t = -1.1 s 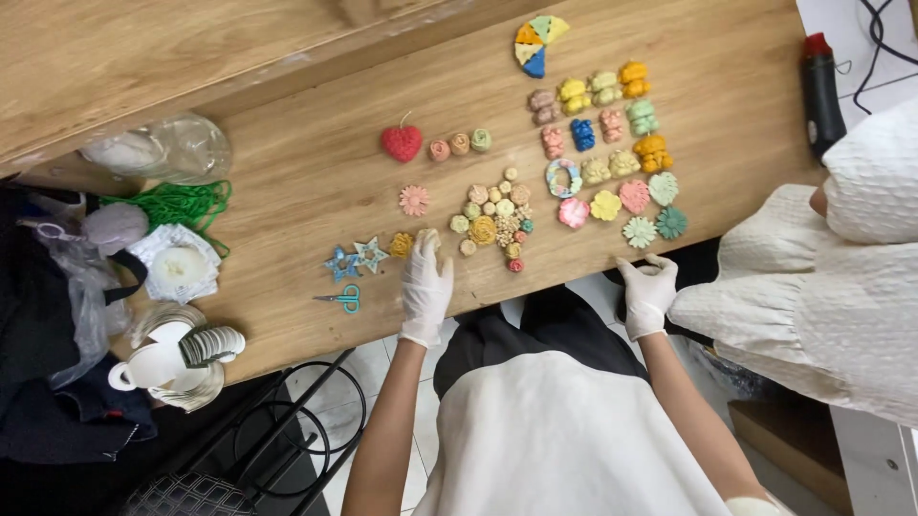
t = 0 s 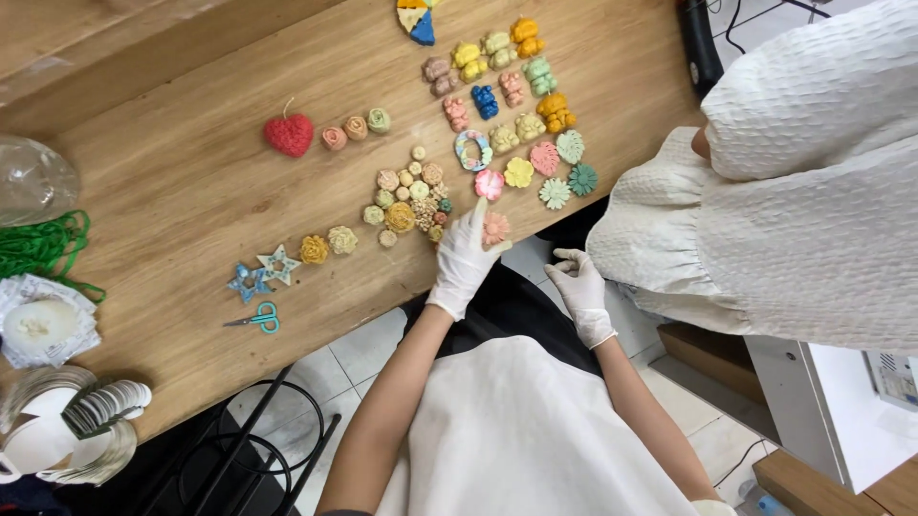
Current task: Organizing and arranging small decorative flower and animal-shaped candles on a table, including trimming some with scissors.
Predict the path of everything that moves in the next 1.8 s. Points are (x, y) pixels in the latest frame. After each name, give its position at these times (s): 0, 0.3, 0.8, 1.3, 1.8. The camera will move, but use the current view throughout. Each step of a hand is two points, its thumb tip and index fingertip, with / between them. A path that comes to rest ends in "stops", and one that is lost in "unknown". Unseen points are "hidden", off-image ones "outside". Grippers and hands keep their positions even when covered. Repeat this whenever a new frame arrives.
pink daisy-shaped candle: (495, 226) (523, 218) (528, 212) stops
left hand: (506, 242)/(477, 195) (532, 235)/(510, 196) (532, 231)/(506, 193) (528, 236)/(503, 198) (460, 304)/(439, 276)
right hand: (546, 269)/(557, 253) (564, 280)/(571, 264) (573, 288)/(577, 271) (561, 290)/(564, 270) (486, 237)/(488, 212)

